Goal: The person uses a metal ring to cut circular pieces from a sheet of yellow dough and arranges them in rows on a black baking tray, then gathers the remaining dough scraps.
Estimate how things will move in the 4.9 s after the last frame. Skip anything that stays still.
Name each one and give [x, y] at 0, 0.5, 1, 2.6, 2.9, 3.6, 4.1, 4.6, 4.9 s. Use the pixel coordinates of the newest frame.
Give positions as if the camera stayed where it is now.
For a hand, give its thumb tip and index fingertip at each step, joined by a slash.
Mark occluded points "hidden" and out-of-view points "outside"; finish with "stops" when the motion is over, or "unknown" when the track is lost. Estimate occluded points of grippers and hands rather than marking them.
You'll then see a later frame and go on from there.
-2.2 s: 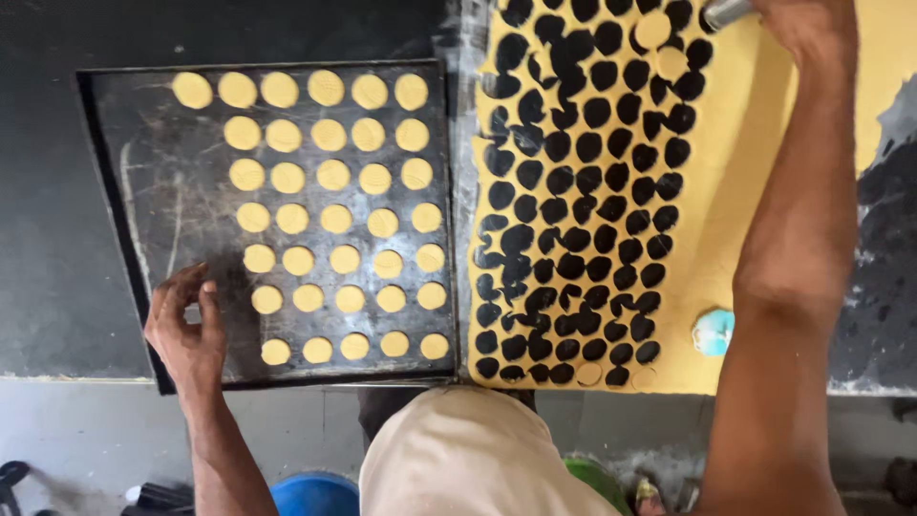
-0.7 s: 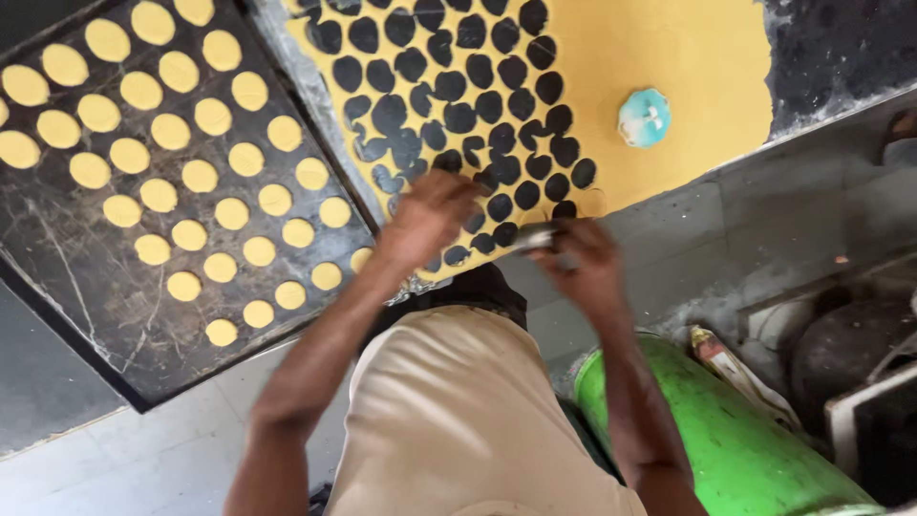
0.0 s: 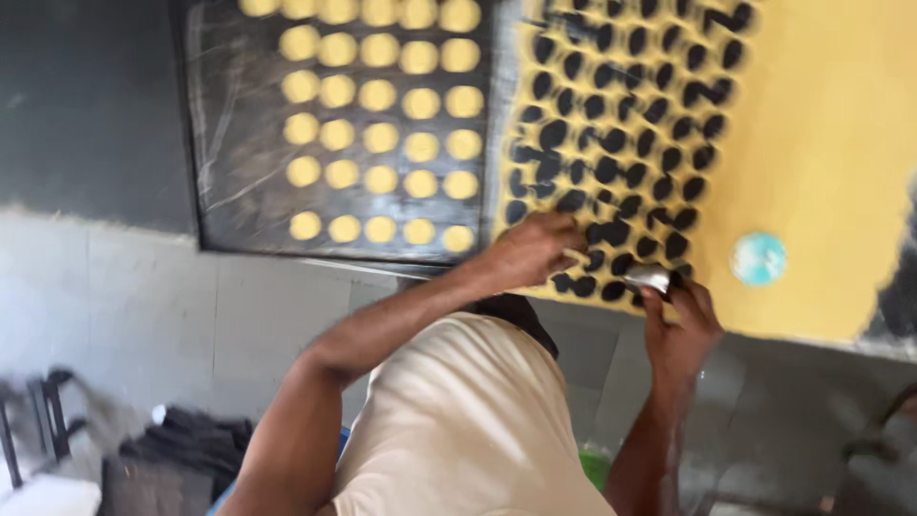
metal ring cutter: [648, 280] [531, 254] [558, 271] [689, 308] [696, 311] [524, 221] [491, 214] [488, 208] [513, 207]
yellow dough disc: [447, 166] [293, 57] [332, 9] stops
yellow dough disc: outside outside hidden hidden outside [321, 114] [312, 91] [364, 109] [364, 109]
yellow dough disc: outside outside hidden hidden hidden hidden hidden [365, 132] [387, 132]
left hand: [562, 260]/[577, 245] [298, 77]/[282, 50] [377, 87]/[364, 49] outside outside [350, 132]/[343, 91] [347, 109]/[341, 75] [371, 132]/[368, 113] [398, 144]/[393, 115]
right hand: [644, 285]/[664, 282] [534, 269]/[549, 259] [555, 283]/[572, 276] [691, 316]/[703, 313] [695, 319]/[712, 315] [528, 229]/[540, 215] [493, 225]/[511, 219] [488, 216]/[505, 205] [505, 220]/[522, 211]

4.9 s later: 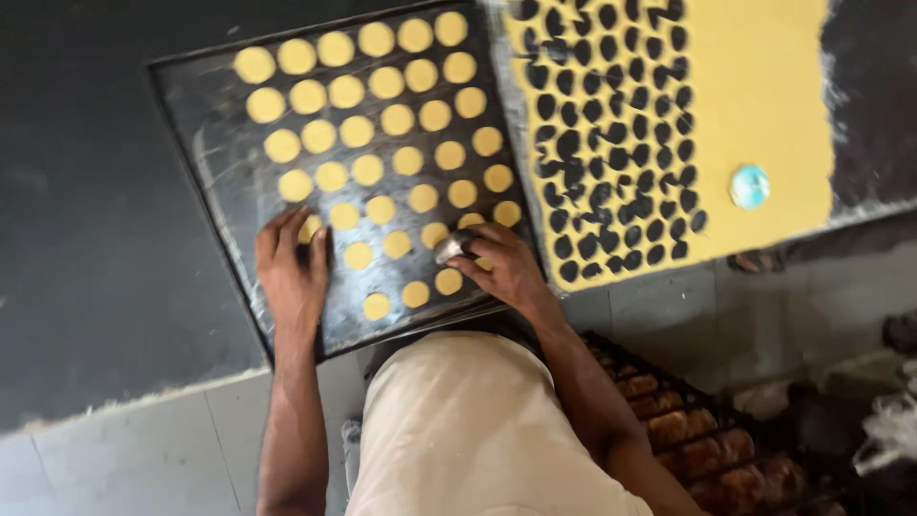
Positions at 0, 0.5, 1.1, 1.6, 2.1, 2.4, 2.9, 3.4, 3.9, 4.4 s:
metal ring cutter: [454, 248] [508, 219] [602, 234] [704, 255] [679, 280] [733, 312] [726, 327] [713, 321] stops
black baking tray: [351, 179] [351, 179] [321, 228] [308, 215] stops
yellow dough disc: [308, 228] [256, 268] stops
yellow dough disc: [641, 260] [641, 260] [641, 260] [641, 260] [641, 260] [641, 260] [641, 260] [641, 260] [641, 260] [654, 273]
perforated yellow dough scraps: [609, 136] [609, 136] [609, 136] [609, 136] [604, 225] [611, 208] [602, 175] [598, 168] [592, 165] [596, 145]
left hand: [323, 234]/[307, 210] [469, 282]/[464, 250] [465, 260]/[448, 215] [555, 339]/[532, 287] [581, 308]/[555, 244] [600, 262]/[597, 197] [612, 219]/[598, 170] [610, 235]/[608, 212] [624, 269]/[629, 245] [641, 302]/[654, 266]
right hand: [451, 263]/[463, 248] [505, 238]/[508, 230] [611, 248]/[603, 246] [702, 268]/[696, 258] [672, 296]/[667, 283] [724, 322]/[722, 311] [714, 343]/[711, 336] [705, 336]/[703, 329] stops

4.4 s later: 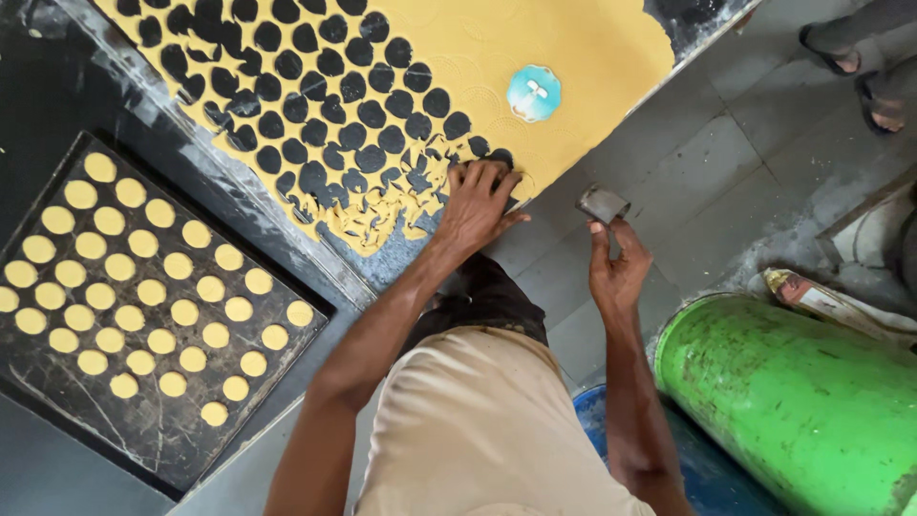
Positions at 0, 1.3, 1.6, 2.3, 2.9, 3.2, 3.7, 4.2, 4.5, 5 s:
metal ring cutter: [603, 205] [402, 223] [322, 270] [335, 192] outside outside outside [198, 425] [164, 364] outside
yellow dough disc: [521, 186] [128, 382] [128, 397] [173, 394] stops
yellow dough disc: hidden hidden hidden hidden hidden hidden hidden [192, 426] [209, 441] [223, 444]
left hand: [528, 222]/[521, 176] [140, 371]/[130, 361] [168, 398]/[120, 390] [195, 378]/[145, 379] [228, 383]/[185, 395] [240, 404]/[206, 417] [216, 427]/[193, 423] [225, 451]/[199, 436] [232, 435]/[200, 428] [297, 335]/[287, 337]
right hand: [598, 229]/[597, 222] [410, 242]/[404, 234] [337, 292]/[327, 280] [343, 209]/[354, 202] outside unknown

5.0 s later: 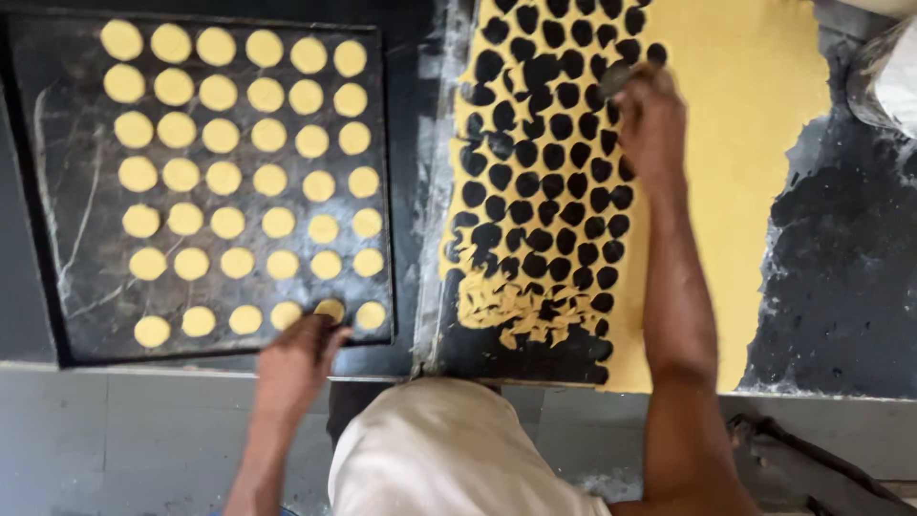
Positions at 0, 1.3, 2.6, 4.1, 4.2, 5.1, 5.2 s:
metal ring cutter: [619, 80] [188, 125] [605, 43] [496, 410] [535, 415] [542, 393] [537, 383]
turquoise and white cookie stamp: [640, 324] [640, 324] [640, 324] [640, 324] [640, 324] [419, 227] [401, 199]
perforated yellow dough scraps: [547, 179] [547, 179] [547, 179] [547, 179] [511, 247] [518, 231] [518, 231]
left hand: [345, 329]/[328, 321] [77, 210]/[47, 190] [50, 227]/[21, 209] [341, 257]/[351, 231] [527, 319]/[542, 310] [406, 219]/[419, 208] [388, 195]/[400, 182]
right hand: [626, 92]/[612, 90] [179, 136]/[203, 119] [636, 40]/[638, 41] [500, 409]/[506, 406] [537, 422]/[541, 419] [542, 408]/[547, 404] [534, 406]/[540, 403]

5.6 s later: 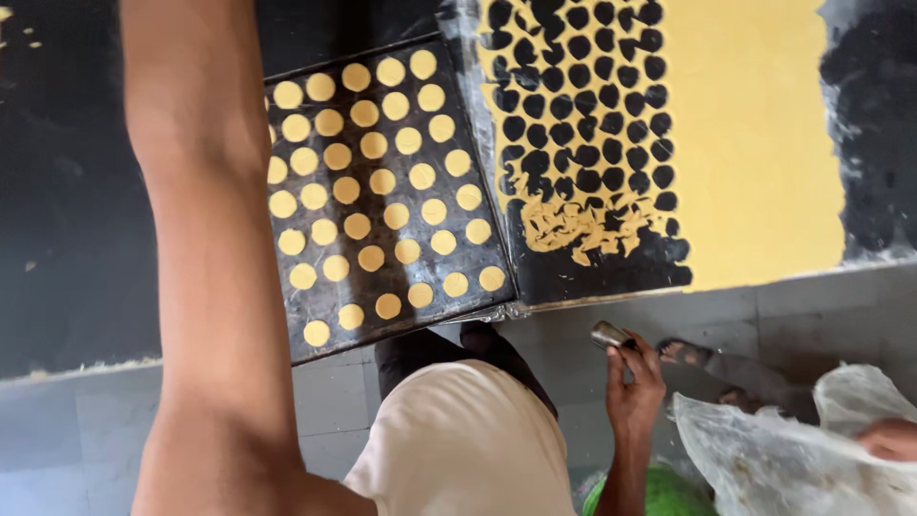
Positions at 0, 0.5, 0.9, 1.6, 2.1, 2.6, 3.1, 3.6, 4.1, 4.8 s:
metal ring cutter: [612, 335] [592, 345] [626, 281] [631, 287] [644, 200] [631, 135] [599, 48] outside outside outside
perforated yellow dough scraps: [580, 136] [580, 136] [562, 187] [590, 183] [597, 149] [562, 129] [549, 100] [526, 51] outside outside
right hand: [614, 358]/[620, 353] [596, 357]/[599, 354] [626, 299]/[629, 287] [637, 298]/[630, 277] [648, 209]/[659, 185] [622, 148]/[622, 132] [602, 63]/[599, 49] outside outside outside

